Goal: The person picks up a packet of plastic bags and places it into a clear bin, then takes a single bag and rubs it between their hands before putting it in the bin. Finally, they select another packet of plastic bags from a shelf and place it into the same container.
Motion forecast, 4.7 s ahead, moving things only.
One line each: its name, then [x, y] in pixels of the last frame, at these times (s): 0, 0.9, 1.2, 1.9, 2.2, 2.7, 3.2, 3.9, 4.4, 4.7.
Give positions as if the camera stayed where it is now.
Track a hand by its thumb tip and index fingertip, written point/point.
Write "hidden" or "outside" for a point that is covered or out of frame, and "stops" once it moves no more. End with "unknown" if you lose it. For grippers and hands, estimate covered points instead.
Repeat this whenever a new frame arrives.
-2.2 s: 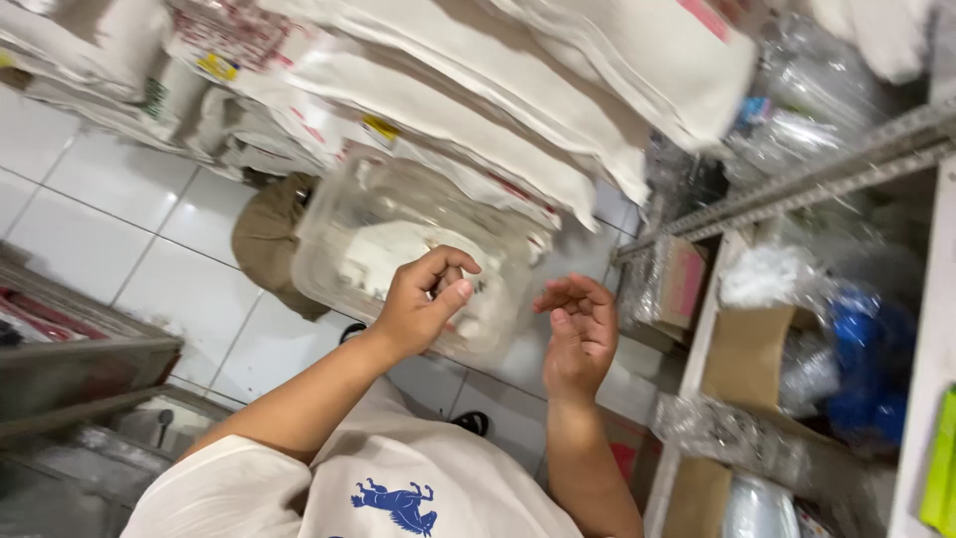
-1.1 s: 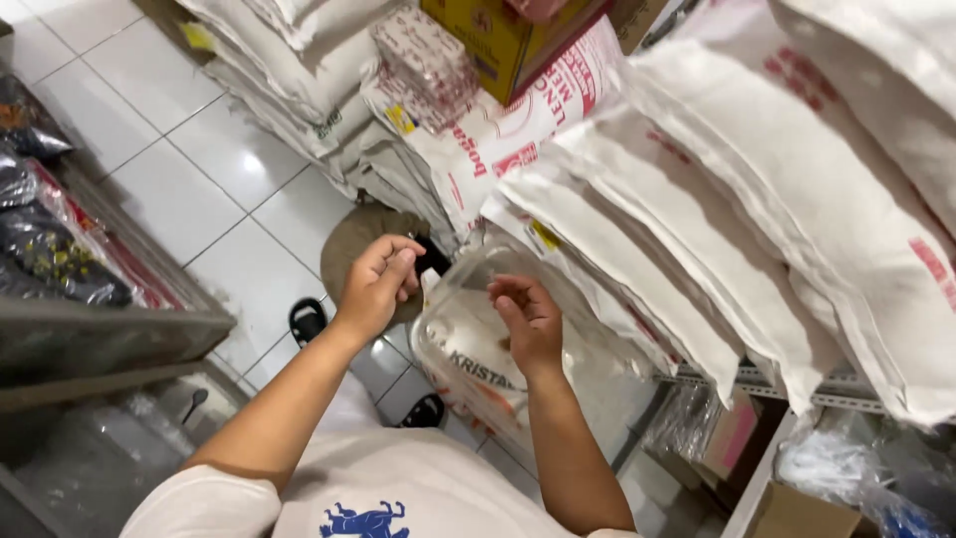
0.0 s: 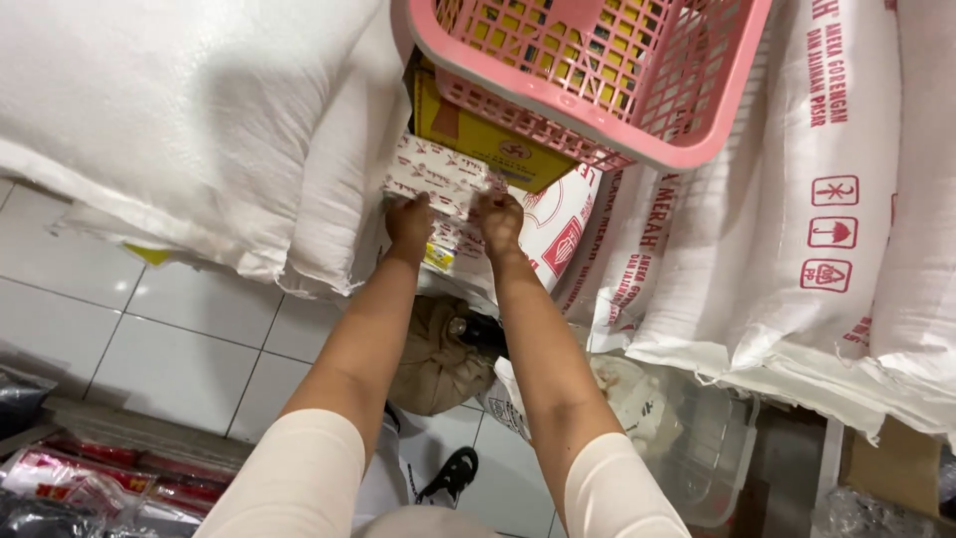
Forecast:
white packet of plastic bags with red print: [444, 179] [552, 415] [635, 482] [731, 482] [809, 508] [800, 521] [805, 524] outside outside outside
left hand: [428, 190]/[428, 199] [494, 354]/[567, 351] [584, 416]/[646, 409] [722, 444]/[718, 419] outside outside/[851, 514] outside/[815, 529] outside/[924, 537] outside outside
right hand: [481, 195]/[483, 193] [555, 424]/[590, 378] [613, 466]/[653, 407] [765, 495]/[738, 416] [848, 520]/[794, 443] [852, 535]/[830, 463] [804, 498]/[792, 461] outside outside outside

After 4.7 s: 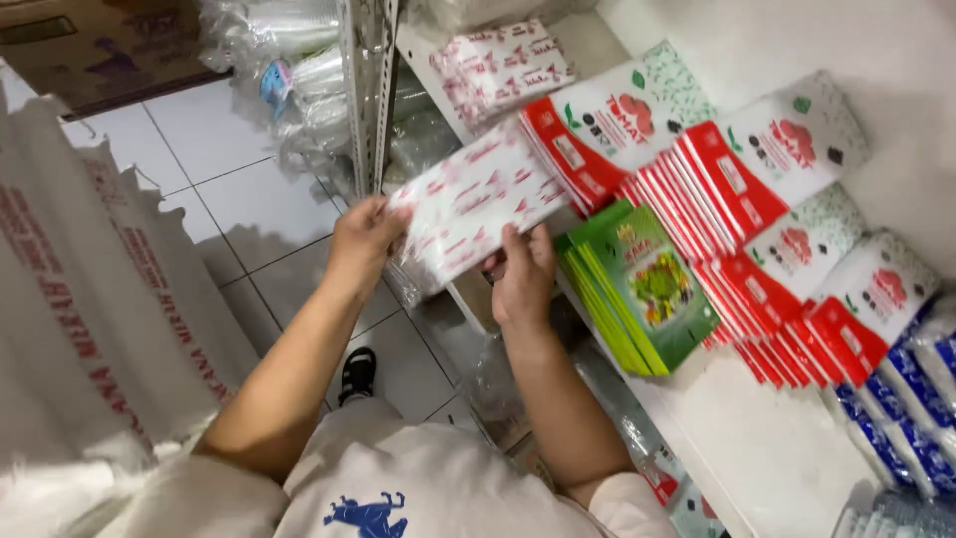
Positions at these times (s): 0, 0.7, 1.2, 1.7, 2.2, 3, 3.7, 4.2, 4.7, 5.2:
white packet of plastic bags with red print: [475, 203] [487, 80] stops
left hand: [406, 213]/[404, 215] [443, 71]/[414, 44] [386, 299]/[391, 284] [293, 534]/[306, 511] outside outside outside outside outside outside
right hand: [510, 226]/[510, 209] [482, 155]/[516, 120] [463, 310]/[465, 275] [359, 484]/[345, 462] outside outside outside outside outside outside

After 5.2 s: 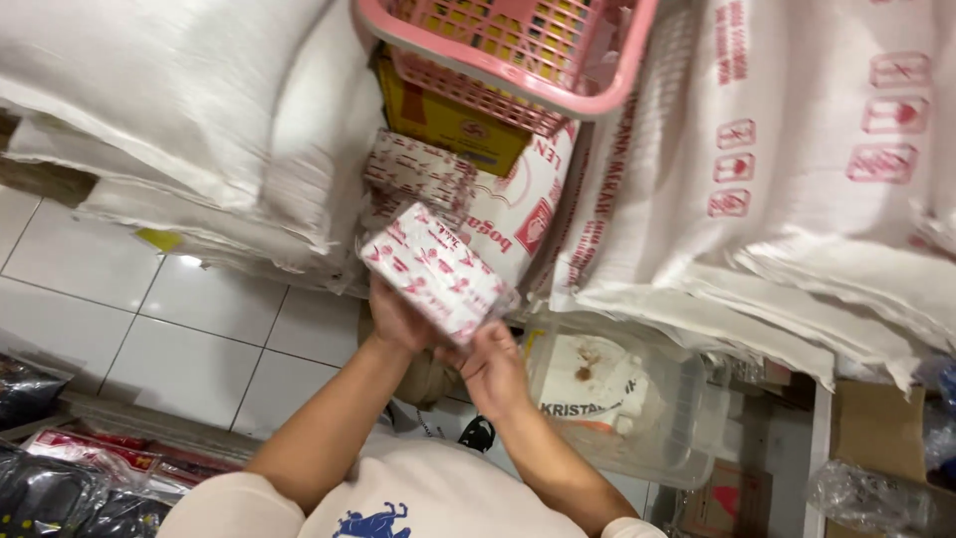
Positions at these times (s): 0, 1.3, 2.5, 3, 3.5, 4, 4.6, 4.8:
white packet of plastic bags with red print: [436, 273] [637, 396] [797, 461] [771, 441] [806, 466] [881, 459] [930, 403] outside
left hand: [374, 252]/[438, 230] [614, 353]/[646, 363] [801, 446]/[817, 389] [807, 486]/[785, 456] [790, 491]/[786, 487] [893, 479]/[883, 478] outside/[955, 428] outside
right hand: [481, 330]/[478, 332] [645, 411]/[673, 361] [871, 496]/[817, 420] [806, 468]/[827, 430] [893, 488]/[876, 469] outside outside outside

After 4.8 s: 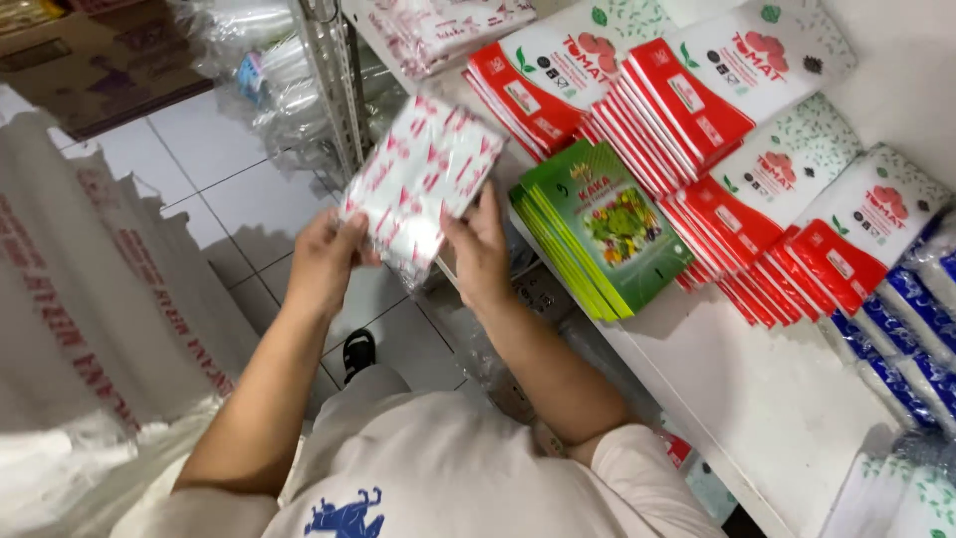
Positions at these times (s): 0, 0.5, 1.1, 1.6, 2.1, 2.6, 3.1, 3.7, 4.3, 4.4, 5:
white packet of plastic bags with red print: [421, 179] [503, 39] [462, 15] stops
left hand: [359, 216]/[370, 219] [449, 17]/[434, 40] [354, 95]/[364, 134] [303, 354]/[321, 386] [164, 521]/outside outside outside outside outside outside outside
right hand: [445, 217]/[469, 168] [498, 61]/[536, 33] [443, 132]/[450, 81] [373, 342]/[360, 314] [222, 489]/[208, 475] outside outside outside outside outside outside

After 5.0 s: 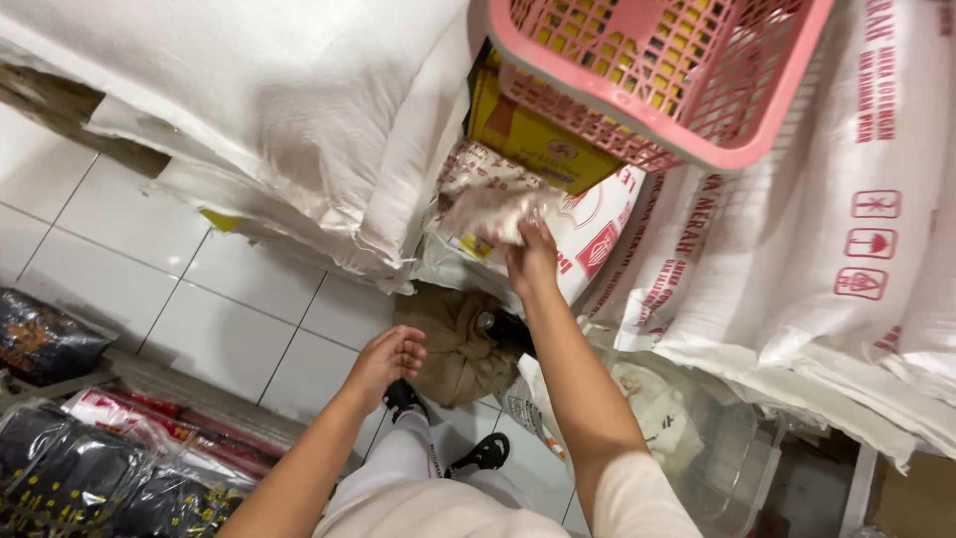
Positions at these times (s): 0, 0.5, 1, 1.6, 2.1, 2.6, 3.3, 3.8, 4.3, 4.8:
white packet of plastic bags with red print: [500, 214] [559, 396] [660, 444] [709, 440] [805, 503] [767, 493] outside outside outside outside
left hand: [399, 325]/[422, 333] [503, 311]/[598, 333] [619, 375]/[671, 385] [682, 414]/[688, 380] [770, 503]/[802, 439] [747, 474]/[760, 419] [870, 505]/[856, 503] [936, 520]/[915, 521] outside outside
right hand: [524, 221]/[523, 205] [605, 358]/[618, 334] [640, 414]/[679, 356] [709, 465]/[713, 387] [808, 500]/[764, 422] [785, 497]/[738, 434] outside/[951, 537] outside outside outside

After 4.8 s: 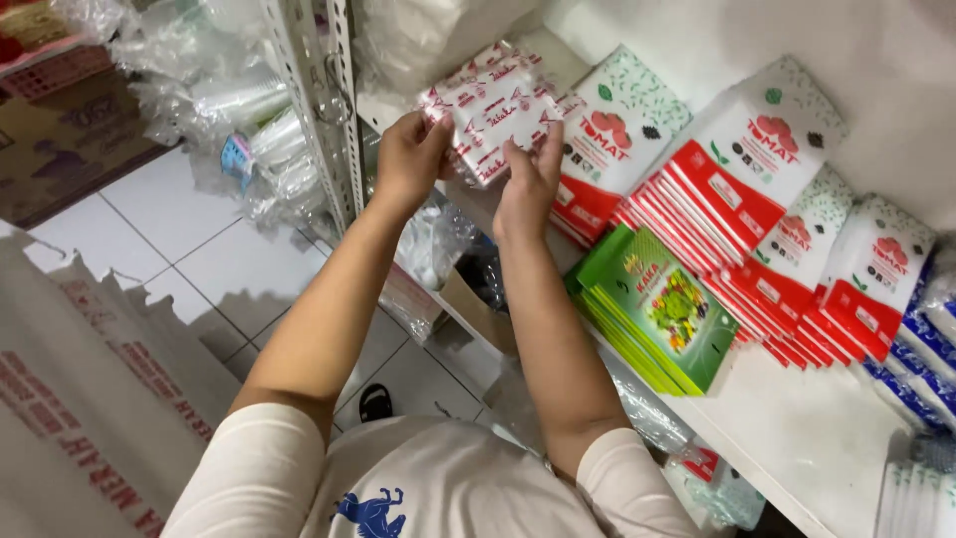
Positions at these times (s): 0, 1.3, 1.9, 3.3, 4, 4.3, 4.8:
white packet of plastic bags with red print: [496, 118] [422, 204] [422, 204] hidden hidden hidden hidden
left hand: [449, 123]/[445, 144] [368, 474]/[372, 500] outside outside outside outside outside
right hand: [511, 147]/[551, 119] [458, 483]/[435, 462] outside outside outside outside outside

